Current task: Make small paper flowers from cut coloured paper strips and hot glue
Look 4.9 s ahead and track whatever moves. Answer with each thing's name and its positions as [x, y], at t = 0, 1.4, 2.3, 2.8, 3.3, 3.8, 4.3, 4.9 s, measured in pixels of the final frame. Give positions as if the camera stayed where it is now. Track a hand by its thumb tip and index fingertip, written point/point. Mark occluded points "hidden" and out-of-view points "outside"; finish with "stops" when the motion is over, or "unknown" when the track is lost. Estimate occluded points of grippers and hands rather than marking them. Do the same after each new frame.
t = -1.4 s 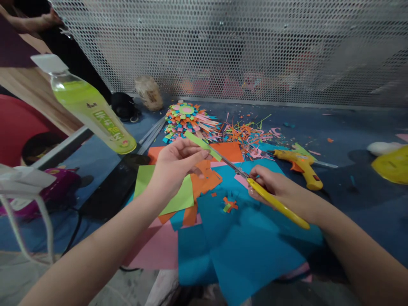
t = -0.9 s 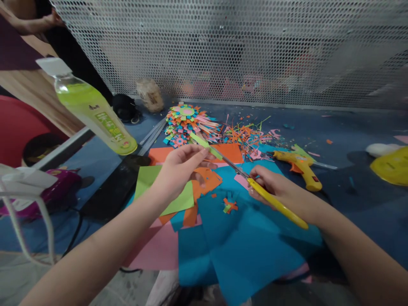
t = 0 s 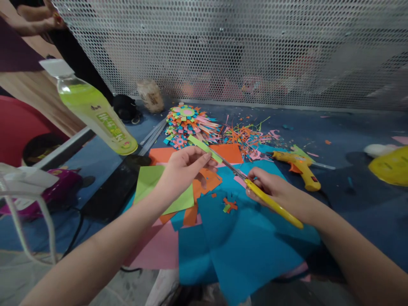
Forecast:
yellow and red handled scissors: [250, 184] [247, 184] [249, 186] [246, 184] [243, 183] [266, 158] [257, 162] [263, 167]
light green paper strip: [205, 148] [209, 153] [215, 159] [216, 159] [219, 160] [211, 155] [215, 156] [232, 178]
left hand: [216, 153]/[211, 161] [213, 152]/[211, 164] [220, 157]/[216, 170] [223, 158]/[218, 172] [226, 157]/[218, 170] [220, 162]/[212, 168] [223, 171]/[216, 169] [216, 178]/[227, 177]
right hand: [242, 189]/[254, 190] [240, 190]/[252, 191] [240, 193]/[247, 191] [238, 194]/[247, 191] [234, 191]/[246, 189] [257, 161]/[272, 162] [245, 170]/[260, 166] [249, 170]/[264, 163]

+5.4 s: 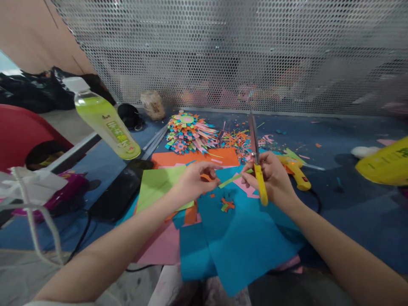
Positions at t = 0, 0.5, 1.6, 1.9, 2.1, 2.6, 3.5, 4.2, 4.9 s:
yellow and red handled scissors: [258, 165] hidden [261, 163] [256, 173] [252, 179] [251, 179] [252, 179] [252, 179] [258, 176]
light green paper strip: [229, 180] [231, 176] [218, 149] [215, 140] [221, 146] [228, 151] [225, 153] [226, 153] [219, 168]
left hand: [219, 181]/[223, 170] [227, 180]/[224, 184] [215, 159]/[213, 157] [206, 151]/[206, 147] [212, 155]/[210, 152] [220, 161]/[215, 161] [218, 160]/[215, 162] [218, 160]/[216, 163] [216, 172]/[218, 171]

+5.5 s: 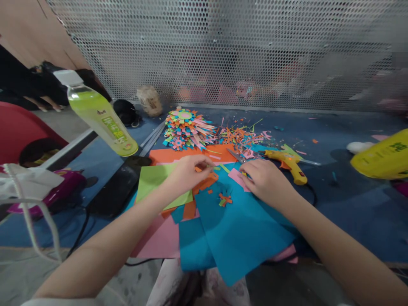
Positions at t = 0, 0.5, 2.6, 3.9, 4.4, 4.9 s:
light green paper strip: [216, 168] [223, 174] [220, 174] [215, 163] stops
yellow hot glue gun: [288, 161] [288, 161] [291, 150] [261, 142] stops
left hand: [210, 169]/[215, 169] [219, 178]/[225, 169] [214, 174]/[217, 174] [212, 162]/[213, 162] stops
right hand: [240, 174]/[241, 175] [233, 179]/[231, 181] [286, 155]/[313, 146] [263, 155]/[268, 139] [265, 154]/[265, 139] [263, 155]/[264, 139]

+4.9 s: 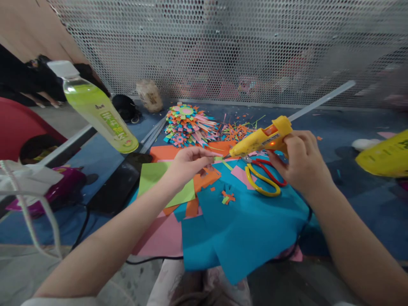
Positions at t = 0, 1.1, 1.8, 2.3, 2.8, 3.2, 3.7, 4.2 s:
light green paper strip: [218, 159] [222, 159] [221, 157] [217, 159] [221, 162] [225, 166] stops
yellow hot glue gun: [267, 139] [274, 149] [284, 154] stops
small multicoloured paper flower: [228, 198] [228, 198] [237, 174] stops
left hand: [216, 159]/[214, 159] [218, 161]/[219, 159] [218, 156]/[215, 157] [223, 163]/[223, 160] [225, 166]/[225, 164] [229, 168]/[227, 168] stops
right hand: [268, 152]/[271, 135] [260, 158]/[271, 150] [239, 173]/[237, 181] [237, 172]/[238, 177] [236, 179]/[241, 175] stops

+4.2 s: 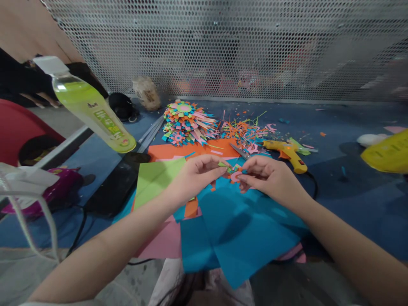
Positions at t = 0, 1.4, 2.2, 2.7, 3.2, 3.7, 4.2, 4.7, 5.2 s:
left hand: [230, 168]/[229, 168] [219, 149]/[232, 157] [215, 144]/[234, 163] [221, 153]/[232, 161] [225, 158]/[233, 157] [228, 168]/[230, 165] [230, 175]/[231, 178] [233, 179]/[228, 179] [230, 178]/[228, 179]
right hand: [237, 179]/[244, 174] [237, 178]/[245, 172] [238, 176]/[245, 172] [238, 175]/[246, 171] [240, 173]/[247, 170] [238, 174]/[241, 160] [238, 175]/[241, 164] [237, 178]/[237, 165] [236, 179]/[234, 175]

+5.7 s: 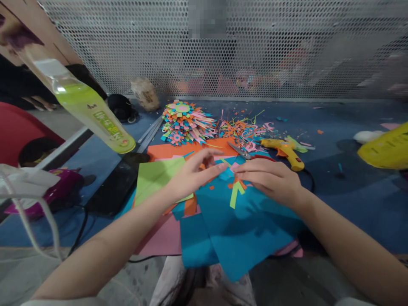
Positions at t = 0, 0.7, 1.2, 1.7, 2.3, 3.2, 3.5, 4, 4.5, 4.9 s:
light green paper strip: [234, 197] [235, 180] [230, 171] [231, 168] [221, 157] [218, 155] [218, 155] [218, 153] [216, 151] [222, 150]
yellow hot glue gun: [284, 149] [284, 149] [284, 149] [288, 146] [272, 123] [258, 130] [259, 130] [259, 132] [258, 133] [268, 125]
small multicoloured paper flower: [238, 178] [232, 171] [225, 163] [226, 160] [217, 157] [214, 156] [214, 156] [213, 154] [211, 151] [213, 147]
left hand: [227, 163]/[227, 157] [233, 171]/[223, 171] [226, 164]/[219, 167] [226, 164]/[220, 165] [218, 156]/[209, 164] [214, 155]/[205, 163] [213, 155]/[205, 162] [213, 155]/[204, 163] [210, 151]/[203, 160] [214, 149]/[208, 157]
right hand: [249, 180]/[236, 180] [232, 177]/[237, 177] [254, 150]/[256, 153] [276, 148]/[294, 156] [273, 144]/[281, 118] [269, 152]/[275, 120] [270, 152]/[274, 119] [267, 150]/[273, 126] [271, 148]/[270, 126] [269, 140]/[278, 126]

